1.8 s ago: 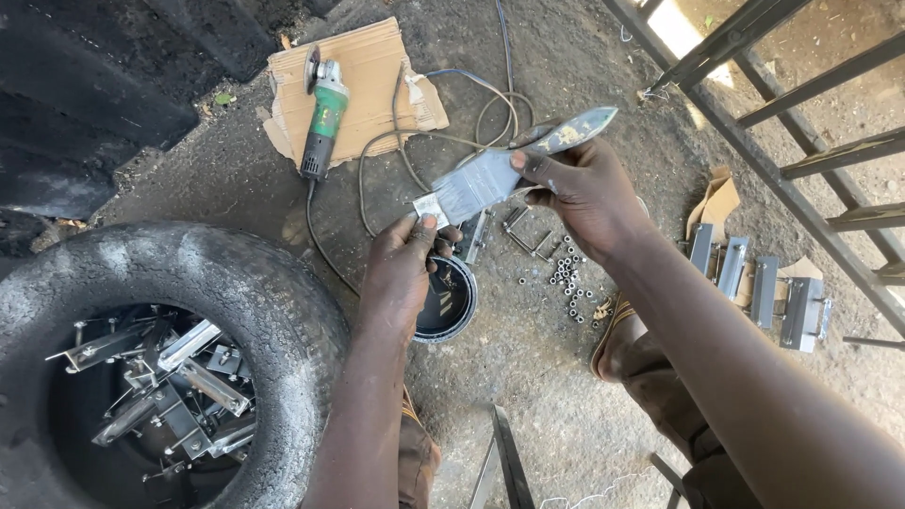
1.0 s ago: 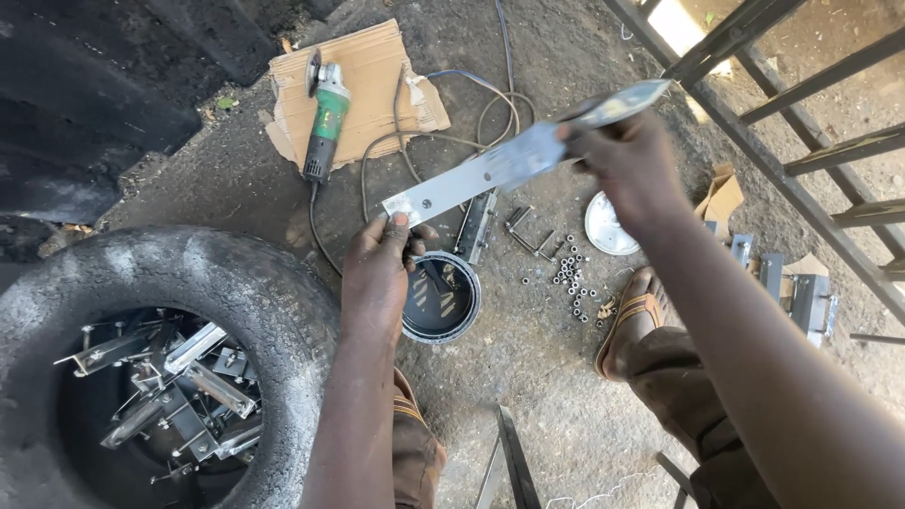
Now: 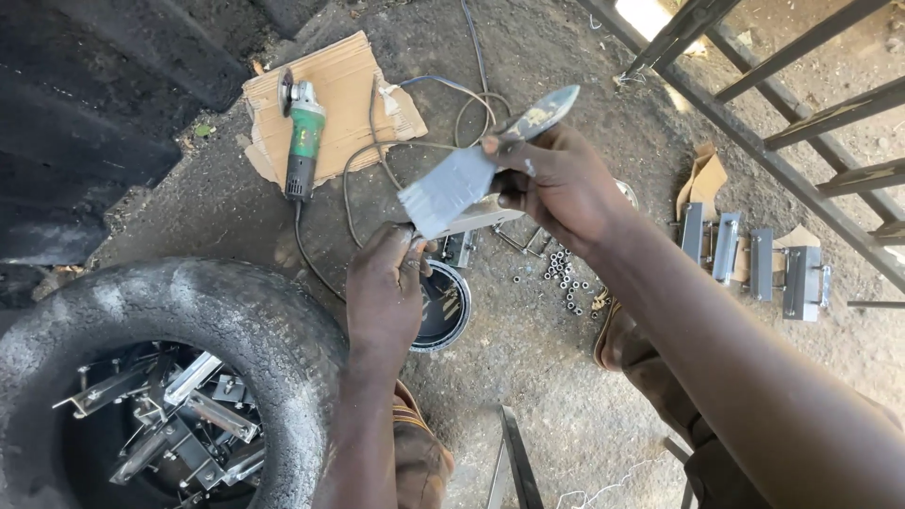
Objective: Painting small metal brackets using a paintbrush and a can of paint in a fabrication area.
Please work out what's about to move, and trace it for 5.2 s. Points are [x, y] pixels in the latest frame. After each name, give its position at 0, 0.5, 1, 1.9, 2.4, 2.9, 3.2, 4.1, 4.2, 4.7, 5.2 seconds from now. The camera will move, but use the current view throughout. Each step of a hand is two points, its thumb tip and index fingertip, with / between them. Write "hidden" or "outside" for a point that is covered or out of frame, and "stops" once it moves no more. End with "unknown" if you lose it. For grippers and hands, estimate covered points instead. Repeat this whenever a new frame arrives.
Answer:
grey-stained flat paintbrush: [488, 153] [523, 147] [528, 139] [569, 115] [553, 126] [588, 109] [528, 124] [488, 159] [536, 134] [499, 139] [587, 112]
metal angle bracket with drilled holes: [471, 215] [455, 207] [435, 200] [434, 204] [452, 208] [430, 198] [443, 204] [415, 213] [410, 203] [459, 212] [418, 194]
left hand: [412, 236]/[428, 242] [404, 237]/[420, 243] [391, 240]/[407, 233] [382, 244]/[404, 237] [390, 253]/[415, 239] [378, 244]/[397, 243] [389, 239]/[412, 241] [374, 237]/[396, 237] [358, 238]/[379, 238] [399, 240]/[420, 236] [364, 238]/[389, 240]
right hand: [489, 141]/[495, 138] [520, 134]/[530, 132] [528, 128]/[533, 128] [565, 109]/[566, 113] [562, 111]/[565, 111] [586, 100]/[584, 100] [531, 115]/[539, 113] [489, 163]/[491, 145] [531, 135]/[537, 124] [501, 123]/[501, 124] [582, 100]/[585, 103]

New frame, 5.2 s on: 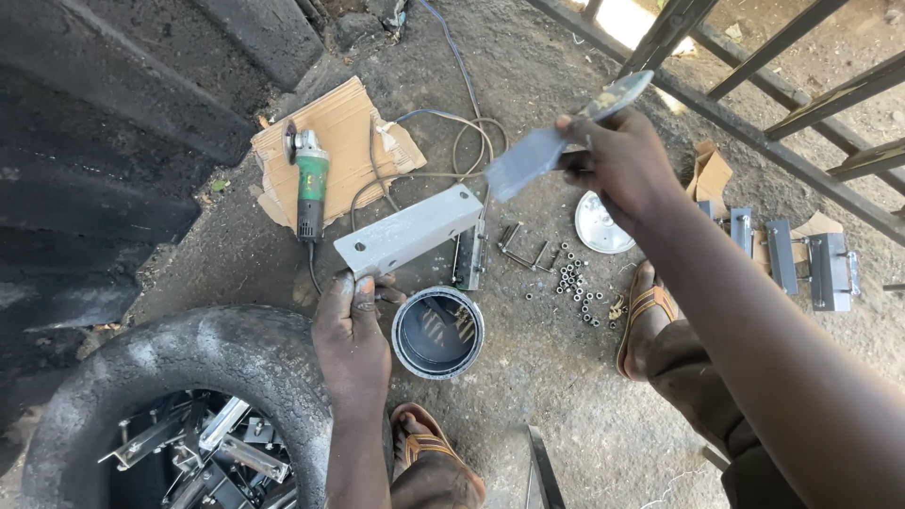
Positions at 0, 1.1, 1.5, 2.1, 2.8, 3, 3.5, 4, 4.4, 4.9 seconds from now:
grey-stained flat paintbrush: [564, 136] [540, 156] [533, 161] [536, 172] [430, 327] [426, 327] [454, 302] [480, 236] [474, 237] [493, 205]
metal angle bracket with drilled holes: [410, 232] [423, 293] [423, 307] [444, 344] [319, 269] [308, 273] [327, 260] [416, 268] [441, 265] [438, 260]
left hand: [362, 279]/[387, 278] [402, 312]/[412, 304] [407, 321]/[392, 301] [429, 354]/[438, 364] [304, 305]/[331, 297] [293, 302]/[323, 303] [309, 300]/[320, 283] [384, 302]/[392, 300] [407, 298]/[413, 311] [409, 300]/[408, 301]
right hand: [557, 125]/[563, 126] [531, 151]/[533, 152] [525, 159]/[529, 166] [526, 169]/[530, 169] [431, 334]/[432, 323] [425, 336]/[423, 328] [458, 299]/[462, 289] [488, 222]/[485, 221] [477, 230]/[482, 223] [492, 197]/[494, 195]

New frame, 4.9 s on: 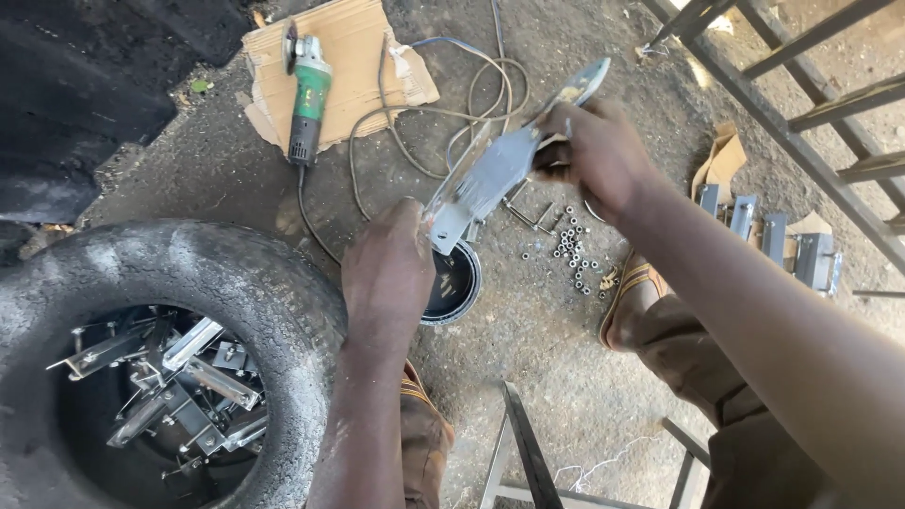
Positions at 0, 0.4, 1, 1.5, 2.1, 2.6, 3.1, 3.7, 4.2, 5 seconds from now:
grey-stained flat paintbrush: [534, 134] [557, 120] [543, 134] [539, 133] [545, 126] [470, 223] [498, 192] [503, 169] [485, 215] [569, 111]
metal angle bracket with drilled holes: [460, 191] [454, 205] [422, 223] [429, 214] [429, 204] [434, 200] [431, 201] [434, 204] [458, 197] [474, 202]
left hand: [423, 231]/[421, 232] [401, 236]/[398, 241] [356, 258]/[359, 254] [377, 247]/[369, 256] [383, 240]/[383, 236] [389, 240]/[383, 249] [385, 244]/[387, 259] [408, 235]/[427, 248] [424, 242]/[429, 267] [431, 232]/[431, 235]
right hand: [538, 124]/[537, 124] [565, 109]/[560, 112] [550, 118]/[540, 126] [552, 114]/[547, 120] [546, 127]/[540, 126] [472, 241]/[466, 225] [510, 198]/[498, 200] [502, 164]/[513, 165] [486, 199]/[489, 199] [574, 102]/[565, 112]

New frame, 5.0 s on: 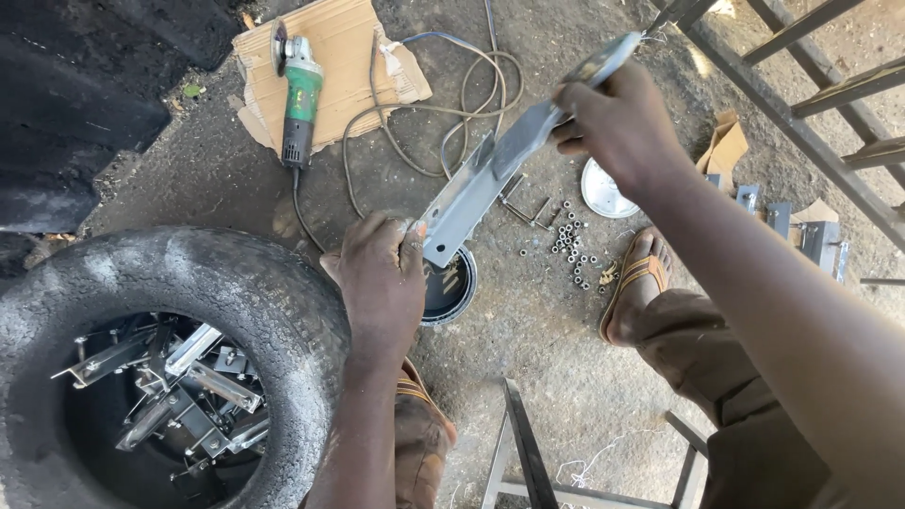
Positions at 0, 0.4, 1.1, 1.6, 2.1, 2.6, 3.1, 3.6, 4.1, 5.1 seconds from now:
grey-stained flat paintbrush: [554, 107] [587, 84] [504, 124] [488, 142] [499, 126] [450, 250] [415, 262] [442, 278] [478, 207] [491, 135]
metal angle bracket with drilled holes: [461, 202] [447, 199] [450, 200] [443, 205] [441, 205] [342, 205] [305, 204] [338, 201] [350, 185] [439, 195]
left hand: [418, 234]/[419, 237] [389, 232]/[397, 235] [395, 230]/[395, 236] [384, 225]/[389, 215] [375, 222]/[385, 218] [307, 227]/[309, 222] [273, 219]/[286, 213] [303, 215]/[309, 209] [291, 214]/[301, 196] [372, 197]/[379, 194]
right hand: [558, 98]/[551, 108] [589, 70]/[585, 77] [506, 130]/[503, 106] [501, 142]/[496, 122] [507, 122]/[501, 126] [460, 253]/[450, 242] [421, 270]/[415, 258] [450, 284]/[442, 274] [498, 212]/[480, 187] [492, 148]/[495, 116]

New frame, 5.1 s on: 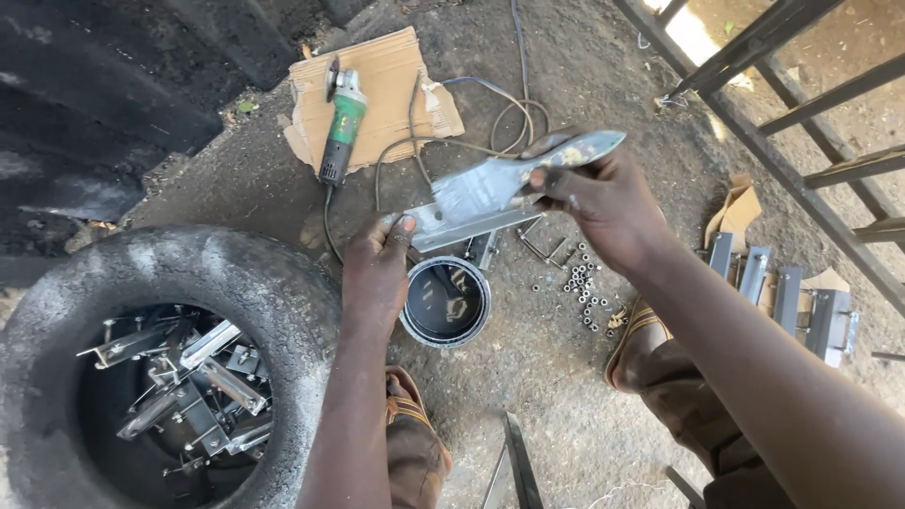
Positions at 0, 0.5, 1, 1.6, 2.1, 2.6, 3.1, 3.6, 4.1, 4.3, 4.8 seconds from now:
grey-stained flat paintbrush: [526, 170] [540, 153] [585, 130] [587, 133] [597, 139] [510, 172] [508, 169] [549, 139] [530, 155] [563, 142] [551, 140]
metal angle bracket with drilled holes: [470, 219] [447, 209] [427, 211] [425, 210] [428, 208] [473, 219] [463, 218] [435, 209] [450, 215] [445, 210] [436, 209]
left hand: [409, 215]/[414, 213] [385, 212]/[392, 209] [356, 215]/[369, 221] [356, 216]/[368, 224] [360, 213]/[376, 216] [414, 216]/[426, 214] [399, 216]/[409, 210] [362, 213]/[373, 214] [388, 214]/[399, 225] [380, 215]/[392, 224] [396, 253]/[403, 261]
right hand: [526, 181]/[531, 154] [548, 161]/[548, 144] [588, 137]/[592, 128] [592, 140]/[590, 133] [600, 137]/[605, 124] [512, 178]/[511, 148] [519, 173]/[517, 143] [568, 140]/[569, 126] [548, 155]/[542, 145] [576, 145]/[567, 136] [559, 142]/[555, 138]

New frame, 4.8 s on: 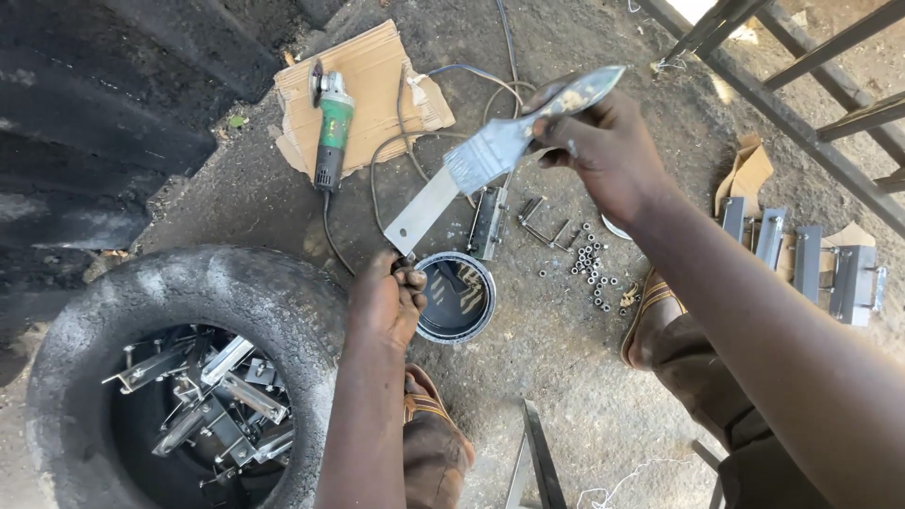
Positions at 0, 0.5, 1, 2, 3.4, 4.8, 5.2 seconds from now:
grey-stained flat paintbrush: [530, 130] [509, 157] [524, 126] [597, 99] [576, 139] [473, 239] [493, 253]
metal angle bracket with drilled holes: [426, 209] [441, 218] [423, 195] [477, 248] [463, 216] [422, 196] [396, 191]
left hand: [391, 257]/[397, 265] [411, 256]/[411, 271] [394, 256]/[397, 260] [433, 260]/[434, 271] [406, 234]/[412, 237] [371, 236]/[380, 236] [351, 233]/[360, 232]
right hand: [538, 131]/[534, 127] [523, 160]/[518, 140] [529, 135]/[524, 113] [596, 93]/[600, 83] [591, 118]/[583, 122] [498, 259]/[467, 258] [513, 260]/[485, 248]

